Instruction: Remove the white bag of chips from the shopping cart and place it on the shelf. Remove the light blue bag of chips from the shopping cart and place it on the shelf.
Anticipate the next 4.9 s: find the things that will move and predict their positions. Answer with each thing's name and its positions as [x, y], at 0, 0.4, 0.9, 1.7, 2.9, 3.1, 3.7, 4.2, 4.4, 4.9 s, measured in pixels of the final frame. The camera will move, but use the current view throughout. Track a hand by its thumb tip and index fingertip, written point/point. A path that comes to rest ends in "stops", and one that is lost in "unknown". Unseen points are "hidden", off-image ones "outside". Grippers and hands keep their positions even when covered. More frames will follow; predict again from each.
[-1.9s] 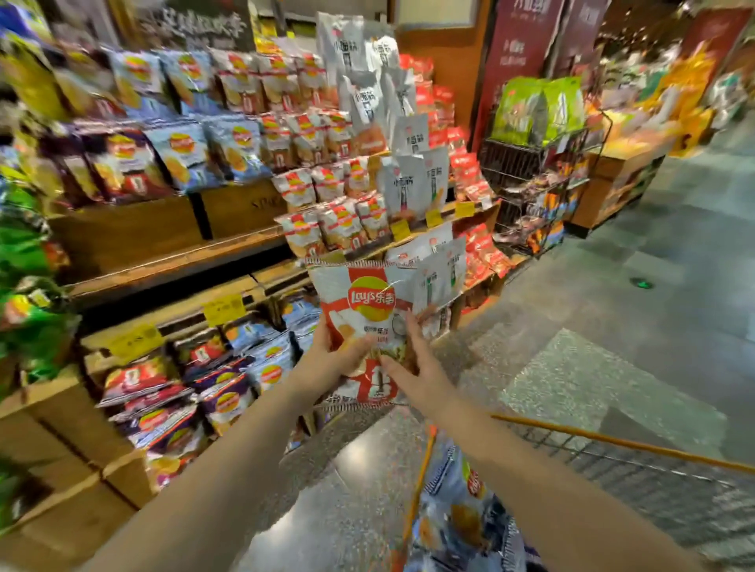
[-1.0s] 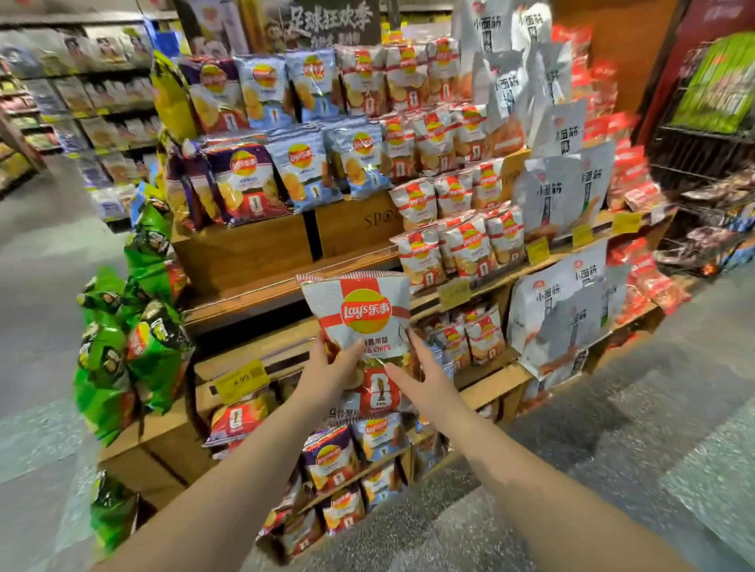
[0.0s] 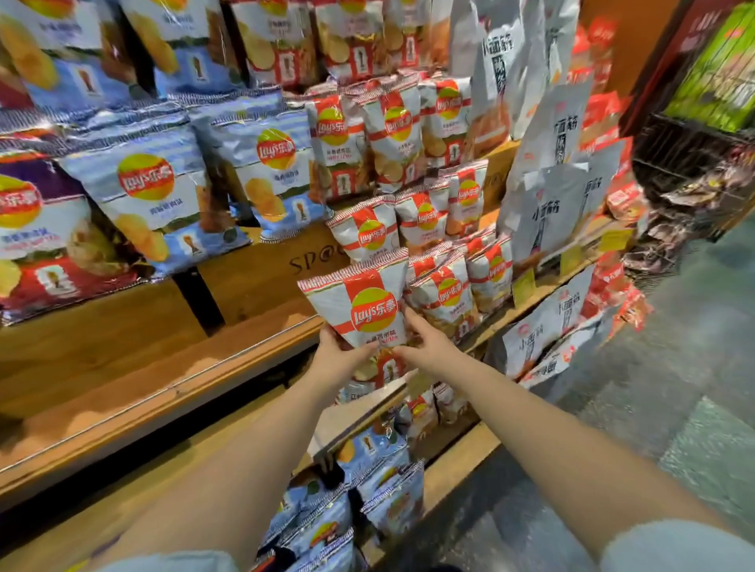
white and red Lay's chip bag: [368, 324] [392, 314] [395, 331] [387, 335] stops
left hand: [382, 343]/[348, 320] [405, 332]/[375, 318] [404, 341]/[368, 328] [399, 355]/[371, 318] outside outside unknown
right hand: [390, 344]/[398, 306] [415, 331]/[407, 298] [425, 334]/[409, 306] [405, 339]/[389, 312] outside/[248, 542] outside unknown

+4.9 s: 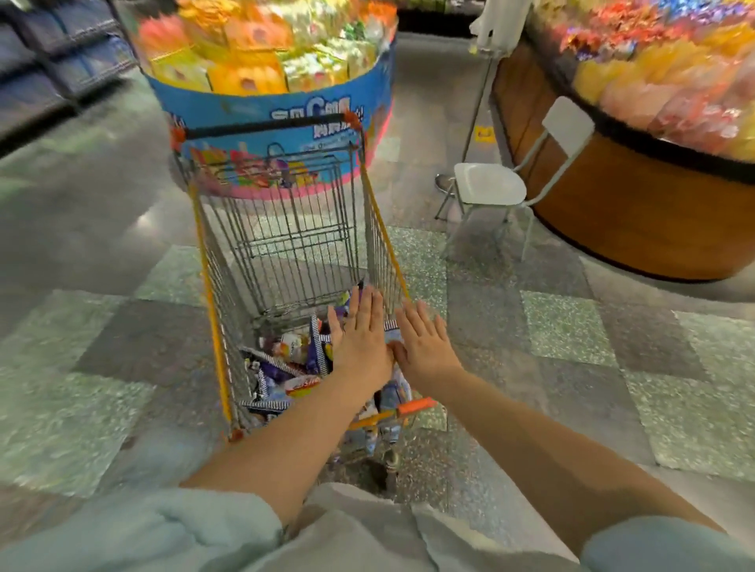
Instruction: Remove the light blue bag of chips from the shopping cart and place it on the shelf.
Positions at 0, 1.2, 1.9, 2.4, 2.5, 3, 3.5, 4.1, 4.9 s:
light blue striped Lay's chip bag: hidden [292, 350] [303, 399] [305, 411] [305, 408] [272, 343] [301, 314] [431, 441] outside
left hand: [394, 330]/[373, 285] [298, 354]/[250, 343] [327, 368]/[278, 389] [355, 372]/[321, 392] [360, 371]/[328, 405] [329, 328]/[311, 357] [332, 311]/[316, 333] [422, 423]/[464, 561] unknown
right hand: [394, 334]/[401, 301] [320, 342]/[274, 314] [322, 387]/[277, 406] [315, 396]/[271, 420] [313, 394]/[271, 417] [293, 348]/[225, 342] [325, 309]/[232, 329] [433, 423]/[377, 421] outside

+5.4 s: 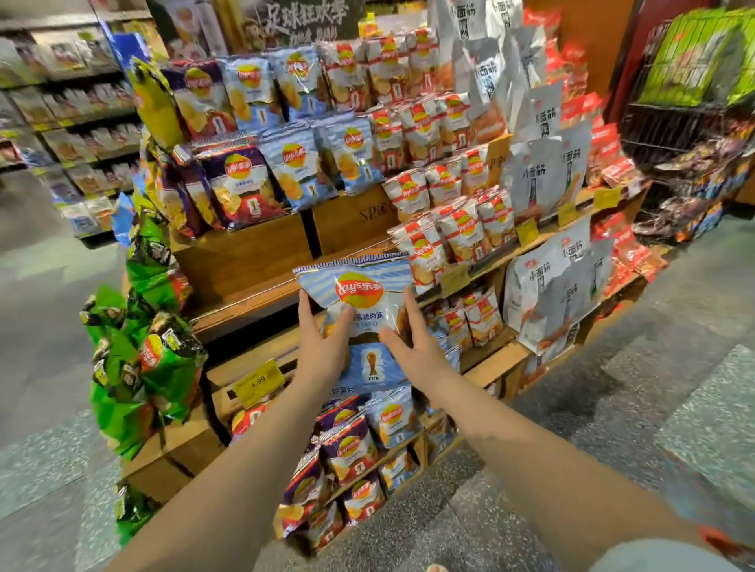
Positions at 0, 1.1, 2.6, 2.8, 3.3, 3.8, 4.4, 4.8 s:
light blue striped Lay's chip bag: [362, 321] [388, 198] [373, 214] [371, 216] [373, 206] [375, 216] stops
left hand: [356, 301]/[306, 285] [387, 185]/[357, 182] [379, 223]/[372, 204] [377, 221]/[368, 198] [390, 212]/[378, 194] [450, 232]/[445, 213] [549, 298]/[564, 263] [578, 374]/[600, 335]
right hand: [381, 324]/[405, 283] [402, 206]/[411, 179] [385, 216]/[376, 199] [383, 222]/[376, 203] [388, 212]/[387, 197] [451, 228]/[453, 210] [557, 292]/[573, 265] [583, 378]/[612, 340]

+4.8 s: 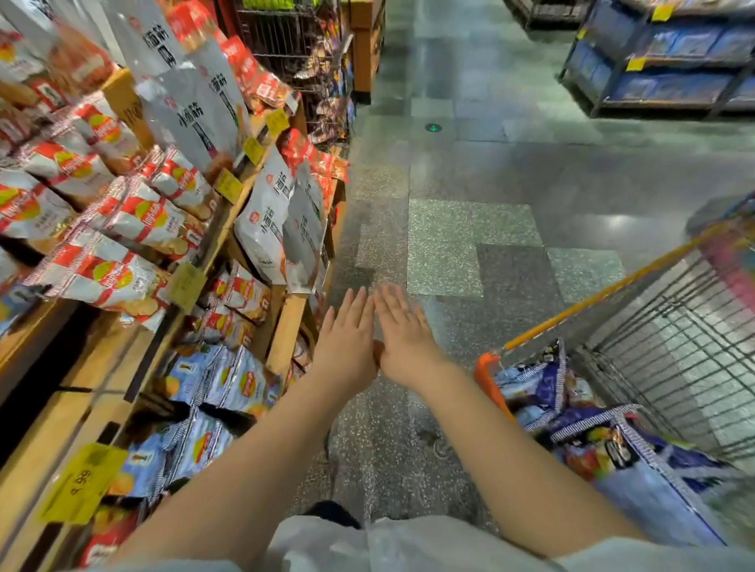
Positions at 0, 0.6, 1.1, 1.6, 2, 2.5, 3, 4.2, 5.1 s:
light blue striped Lay's chip bag: [655, 495] [655, 495] [655, 495] [653, 489] [651, 484] [649, 479] [618, 446] [620, 407] outside
left hand: [374, 334]/[368, 285] [451, 530]/[452, 451] outside/[645, 557] outside outside/[718, 453] [662, 520]/[622, 433] [605, 422]/[571, 400] [635, 460]/[626, 415] outside
right hand: [380, 335]/[379, 284] [454, 524]/[471, 445] outside/[670, 553] outside outside [674, 491]/[616, 432] [632, 477]/[581, 409] [642, 433]/[613, 374] outside/[564, 549]

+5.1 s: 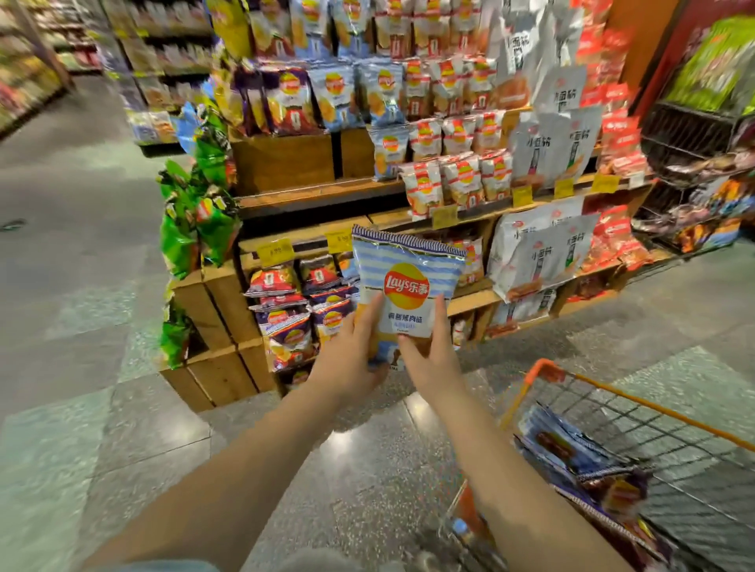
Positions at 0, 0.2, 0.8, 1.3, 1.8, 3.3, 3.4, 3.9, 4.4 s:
light blue striped Lay's chip bag: [403, 297] [343, 282] [271, 230] [308, 164] [333, 150] [348, 158] [349, 152] [347, 146] [343, 135]
left hand: [387, 362]/[380, 293] [334, 345]/[315, 274] [267, 285]/[246, 223] [302, 203]/[289, 152] [329, 179]/[317, 146] [343, 166]/[322, 157] [343, 165]/[323, 151] [348, 166]/[340, 145] [352, 170]/[345, 150]
right hand: [396, 332]/[438, 288] [334, 314]/[376, 270] [271, 258]/[301, 219] [309, 187]/[333, 163] [332, 169]/[350, 147] [359, 168]/[365, 158] [363, 163]/[368, 149] [352, 161]/[353, 148] [356, 164]/[367, 153]

